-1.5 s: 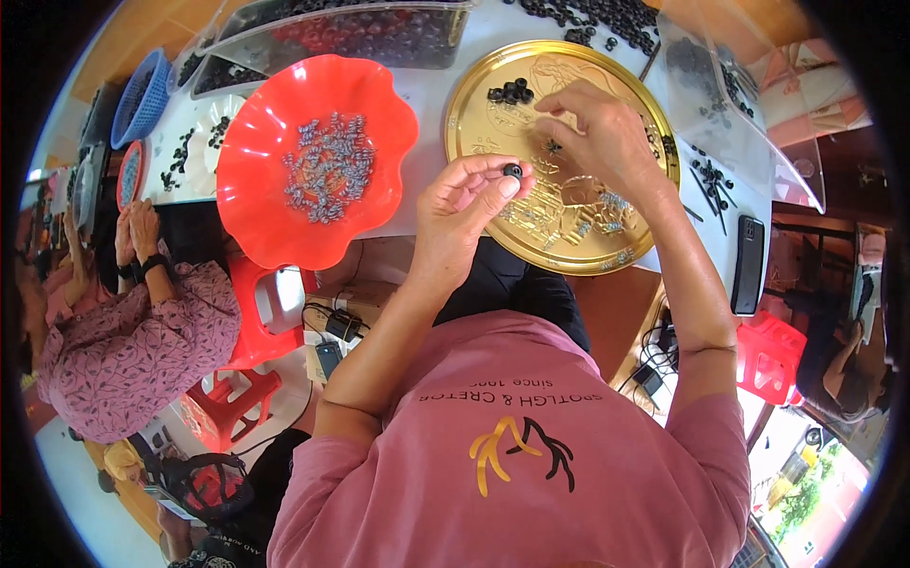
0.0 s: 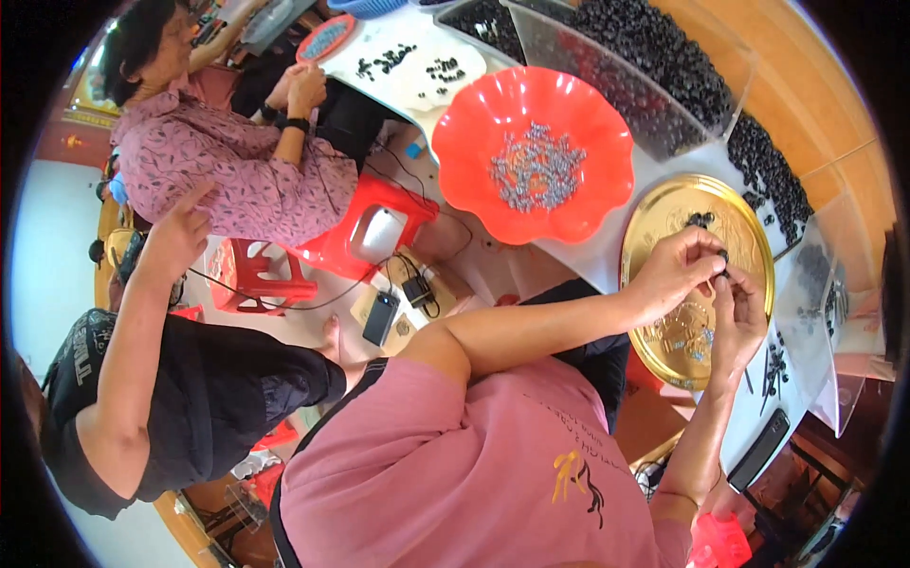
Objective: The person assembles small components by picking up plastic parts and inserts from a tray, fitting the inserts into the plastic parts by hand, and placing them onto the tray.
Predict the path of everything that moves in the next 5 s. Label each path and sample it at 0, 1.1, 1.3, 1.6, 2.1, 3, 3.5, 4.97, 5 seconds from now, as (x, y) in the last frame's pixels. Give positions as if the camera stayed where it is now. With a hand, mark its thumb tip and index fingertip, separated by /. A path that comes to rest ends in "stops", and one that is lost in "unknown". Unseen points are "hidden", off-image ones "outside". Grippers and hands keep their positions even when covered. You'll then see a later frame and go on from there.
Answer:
black plastic shell: (721, 256) (719, 258) (724, 261) (726, 262) (725, 260) (728, 259) (701, 267) (681, 302) (681, 301)
left hand: (720, 263)/(723, 251) (717, 265)/(722, 253) (718, 269)/(725, 256) (723, 269)/(728, 257) (722, 268)/(726, 254) (726, 266)/(729, 251) (694, 267)/(705, 258) (675, 303)/(686, 295) (676, 303)/(686, 296)
right hand: (722, 281)/(728, 265) (721, 277)/(725, 275) (728, 275)/(727, 272) (725, 279)/(730, 279) (725, 277)/(728, 267) (730, 283)/(736, 268) (732, 291)/(737, 283) (753, 288)/(756, 279) (753, 285)/(757, 276)

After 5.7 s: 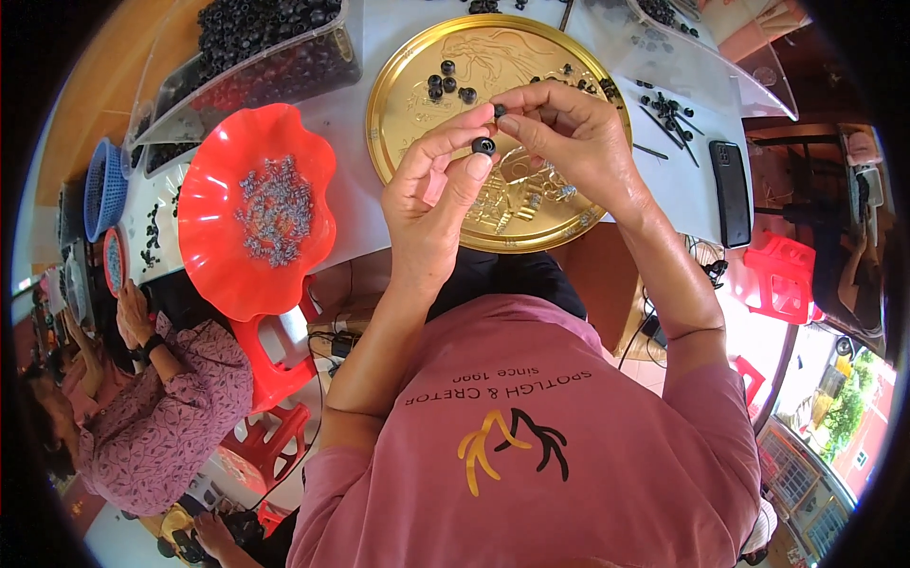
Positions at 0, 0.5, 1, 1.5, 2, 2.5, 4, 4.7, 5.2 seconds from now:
black plastic shell: (483, 146) (478, 161) (484, 164) (488, 153) (492, 155) (486, 156) outside hidden hidden
black plastic shell: (478, 128) (478, 128) (478, 128) (478, 128) (478, 128) (478, 128) (478, 128) (473, 128) (485, 170)
small black plastic insert: (499, 111) (496, 123) (499, 126) (508, 147) (501, 156) (494, 157) hidden hidden hidden
left hand: (480, 161)/(483, 130) (475, 178)/(477, 144) (483, 179)/(484, 146) (486, 166)/(485, 140) (491, 165)/(491, 143) (485, 165)/(487, 145) (486, 187)/(484, 144) (448, 169)/(450, 148) (489, 182)/(481, 150)
right hand: (508, 120)/(497, 103) (505, 131)/(486, 109) (515, 126)/(502, 114) (526, 147)/(515, 130) (520, 162)/(514, 140) (513, 161)/(511, 144) (653, 23)/outside (481, 136)/(476, 121) (506, 161)/(485, 145)

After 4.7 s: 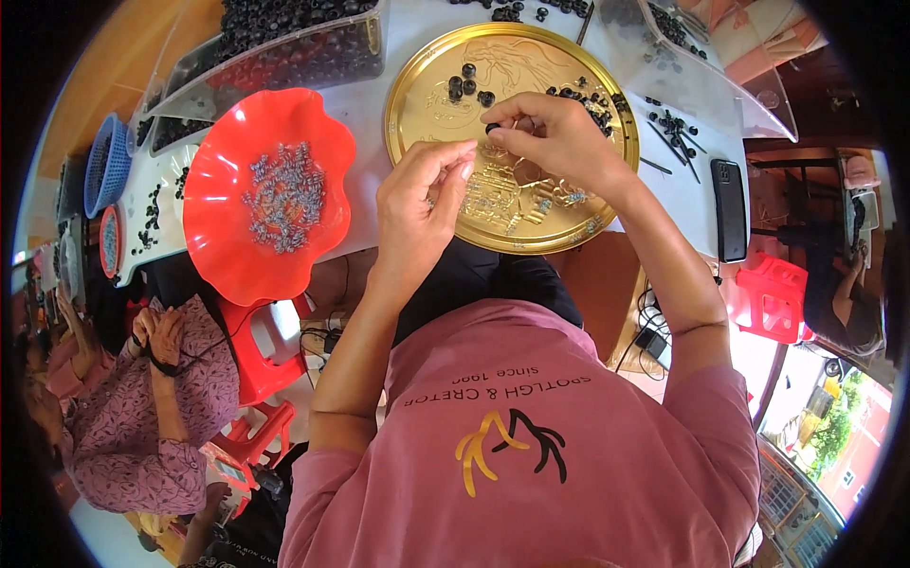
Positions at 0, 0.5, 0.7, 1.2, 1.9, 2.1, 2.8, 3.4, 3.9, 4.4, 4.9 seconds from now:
black plastic shell: (493, 129) (509, 169) (501, 175) (458, 235) (444, 233) (449, 228) (485, 163) (481, 145) (496, 150) (504, 154) (508, 150)
left hand: (468, 167)/(472, 145) (510, 181)/(506, 149) (504, 191)/(501, 164) (455, 241)/(458, 220) (445, 241)/(452, 214) (450, 236)/(455, 211) (487, 175)/(476, 147) (495, 156)/(480, 133) (482, 159)/(494, 138) (501, 171)/(499, 141) (501, 160)/(506, 137)
right hand: (500, 138)/(496, 123) (529, 162)/(507, 146) (525, 163)/(514, 147) (563, 208)/(558, 196) (493, 198)/(496, 188) (492, 196)/(487, 182) (527, 155)/(504, 139) (524, 170)/(524, 148) (523, 165)/(525, 150) (531, 160)/(524, 152) (531, 164)/(526, 155)

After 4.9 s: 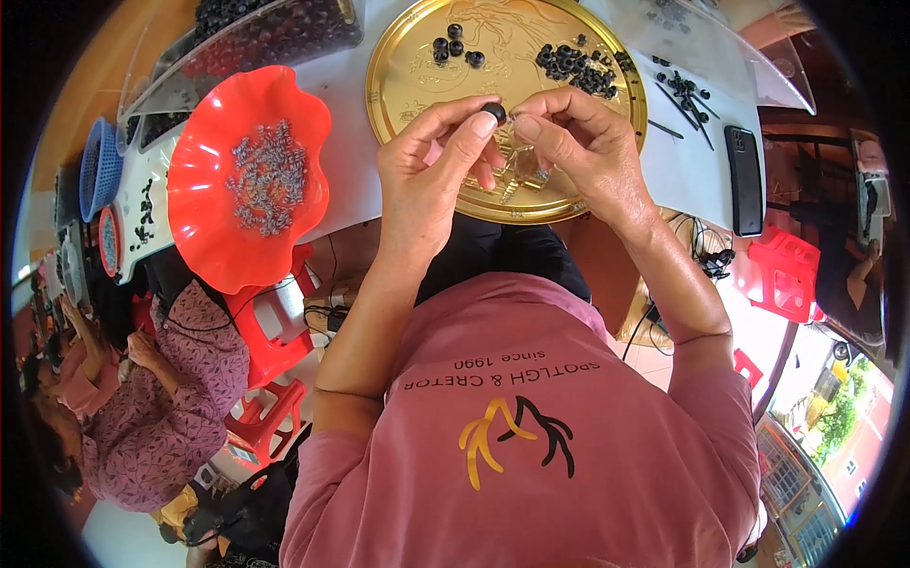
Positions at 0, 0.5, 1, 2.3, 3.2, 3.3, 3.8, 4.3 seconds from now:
black plastic shell: (493, 112) (502, 121) (495, 115) hidden (513, 174) (516, 172) (499, 154) (488, 138)
right hand: (523, 127)/(517, 117) (527, 114)/(516, 108) (529, 114)/(516, 106) (538, 132)/(530, 122) (526, 167)/(517, 145) (563, 119)/(557, 107) (588, 42)/(592, 41) (553, 44)/(539, 28)

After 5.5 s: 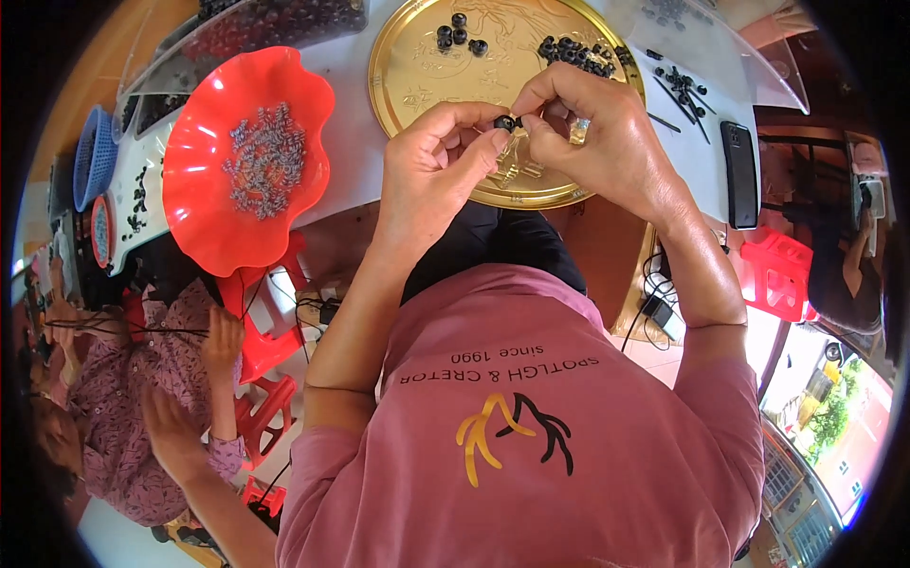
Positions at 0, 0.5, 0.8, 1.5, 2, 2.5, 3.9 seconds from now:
black plastic shell: (503, 124) (507, 128) (511, 128) (522, 137) hidden hidden hidden
black plastic shell: (458, 20) (458, 20) (458, 20) (458, 20) (458, 20) (458, 23) (467, 96)
left hand: (505, 136)/(502, 117) (511, 142)/(508, 126) (513, 146)/(508, 118) (525, 142)/(530, 118) (478, 138)/(483, 102) (480, 133)/(486, 105) (463, 115)/(459, 86)
right hand: (537, 128)/(531, 107) (526, 135)/(524, 112) (534, 115)/(529, 116) (546, 118)/(524, 150) outside (472, 23)/(463, 13) (512, 95)/(500, 87)

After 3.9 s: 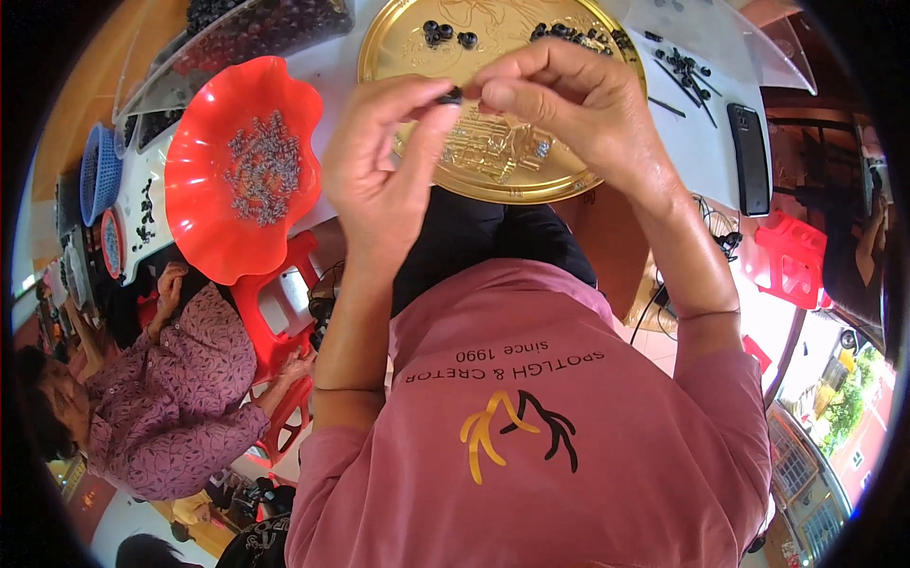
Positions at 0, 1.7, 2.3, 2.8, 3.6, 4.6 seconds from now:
black plastic shell: (449, 95) (501, 162) (507, 142) (498, 131) (496, 124) (501, 122)
small black plastic insert: hidden hidden hidden (581, 37) (529, 105) (510, 122)
left hand: (448, 114)/(440, 85) (497, 177)/(501, 145) (497, 153)/(501, 127) (493, 143)/(495, 117) (491, 138)/(492, 104) (498, 133)/(499, 107)
right hand: (496, 90)/(487, 83) (514, 163)/(515, 148) (607, 37)/(600, 29) (598, 39)/(591, 29) (543, 101)/(522, 89) (523, 127)/(523, 114)

